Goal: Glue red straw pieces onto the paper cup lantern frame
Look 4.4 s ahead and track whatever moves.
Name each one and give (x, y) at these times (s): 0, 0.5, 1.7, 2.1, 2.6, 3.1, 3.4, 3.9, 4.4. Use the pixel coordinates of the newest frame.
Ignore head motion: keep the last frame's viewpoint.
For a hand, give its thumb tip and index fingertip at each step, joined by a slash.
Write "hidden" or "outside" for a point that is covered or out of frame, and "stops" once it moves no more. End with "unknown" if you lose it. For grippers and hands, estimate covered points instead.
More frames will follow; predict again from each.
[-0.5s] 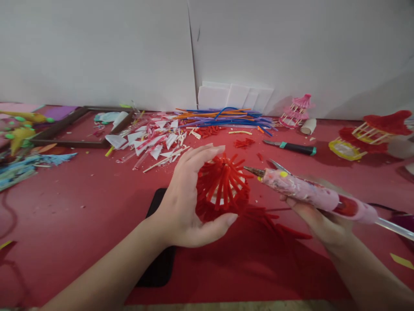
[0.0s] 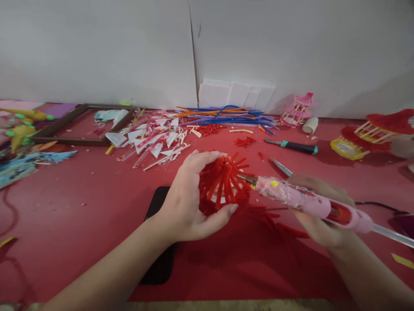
red lantern frame: (223, 183) (222, 184) (227, 195) (227, 194) (228, 193) (231, 192) stops
pink hot glue gun: (307, 200) (293, 150) (273, 166) stops
left hand: (232, 204)/(223, 157) (229, 210)/(230, 185) (220, 180)/(227, 160) (225, 182)/(230, 163) (225, 180)/(230, 160) (237, 182)/(233, 159) (230, 178)/(231, 161) (233, 177)/(233, 158) (227, 167)/(230, 155)
right hand: (286, 197)/(277, 195) (284, 166)/(295, 175) (251, 192)/(244, 188) (250, 194)/(240, 186) (253, 208)/(244, 193) (253, 205)/(248, 212) (255, 205)/(245, 211) (260, 203)/(248, 214) (261, 204)/(246, 211)

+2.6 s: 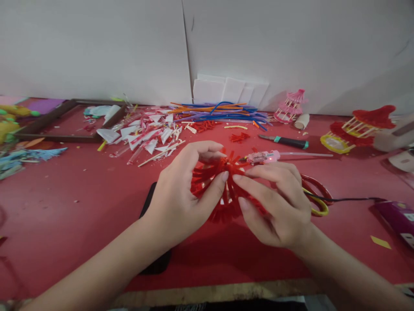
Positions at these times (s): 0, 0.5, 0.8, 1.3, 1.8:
left hand: (219, 172)/(222, 152) (230, 174)/(225, 152) (223, 171)/(223, 153) (226, 169)/(225, 151) (219, 159)/(222, 147)
right hand: (245, 198)/(236, 184) (245, 196)/(241, 202) (247, 195)/(237, 201) (252, 194)/(241, 204) (252, 195)/(238, 201)

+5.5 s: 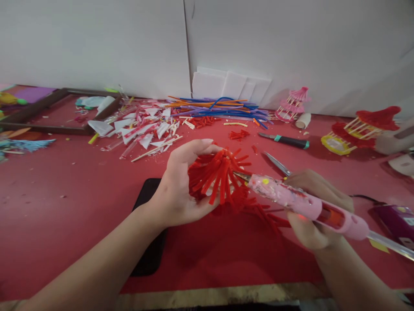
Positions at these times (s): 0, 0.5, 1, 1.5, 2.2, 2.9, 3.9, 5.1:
pink hot glue gun: (301, 202) (306, 204) (282, 175) (270, 161) stops
short red straw piece: hidden hidden hidden hidden (259, 194) (250, 206) (270, 220) (274, 178)
left hand: (221, 193)/(212, 144) (224, 188)/(208, 139) (218, 184)/(209, 137) (212, 202)/(206, 144) (231, 223)/(231, 223) (240, 215)/(247, 224) (235, 216)/(245, 227) (244, 204)/(218, 136)

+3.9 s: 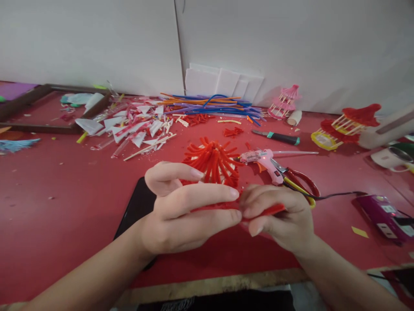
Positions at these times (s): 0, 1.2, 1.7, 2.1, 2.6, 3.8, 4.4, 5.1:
red lantern frame: (212, 164) (212, 164) (213, 172) (213, 173) (216, 170) (216, 168) (216, 168) (214, 171)
short red straw piece: (260, 213) (264, 173) (228, 166) (227, 168) (229, 171) (230, 168) hidden hidden
left hand: (227, 210)/(237, 220) (235, 198)/(209, 133) (225, 182)/(217, 135) (214, 160)/(217, 138) (222, 156)/(220, 138) (225, 159)/(221, 126) (229, 158)/(221, 131) (217, 152)/(215, 131)
right hand: (248, 239)/(243, 223) (270, 188)/(285, 183) (237, 181)/(238, 186) (237, 182)/(235, 184) (237, 181)/(232, 186) (237, 181)/(232, 183) (240, 183)/(236, 185) (269, 170)/(270, 170)

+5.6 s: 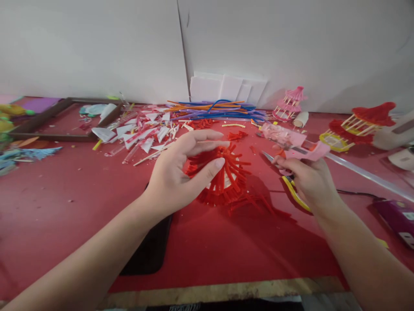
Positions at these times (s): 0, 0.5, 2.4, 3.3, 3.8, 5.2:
pink hot glue gun: (273, 170) (288, 193) (314, 155) (265, 157) stops
short red straw piece: hidden hidden hidden (267, 192) (244, 194) (243, 221)
left hand: (223, 161)/(220, 141) (218, 153)/(221, 149) (225, 164)/(218, 147) (188, 144)/(208, 139) (231, 202)/(228, 204) unknown

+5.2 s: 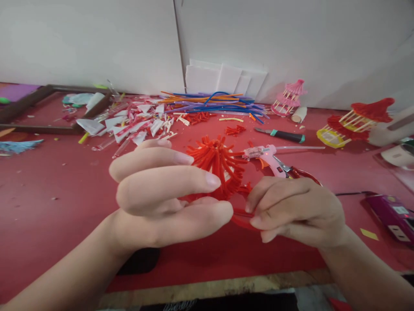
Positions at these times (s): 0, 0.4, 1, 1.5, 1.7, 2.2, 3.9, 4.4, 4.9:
red lantern frame: (215, 166) (215, 166) (213, 173) (218, 174) (217, 174) (218, 173) (216, 175) stops
pink hot glue gun: (265, 154) (265, 154) (265, 154) (265, 154) (265, 154) (265, 154) (262, 152) (305, 132) (286, 193)
short red straw piece: (241, 220) (263, 165) (227, 166) (230, 171) (230, 171) (231, 171) hidden hidden hidden
right hand: (265, 231)/(253, 236) (270, 184)/(285, 181) (239, 187)/(234, 196) (235, 183)/(234, 191) (235, 182)/(233, 189) (235, 184)/(232, 191) (268, 158)/(273, 167) (286, 146)/(287, 150) (271, 189)/(272, 191)

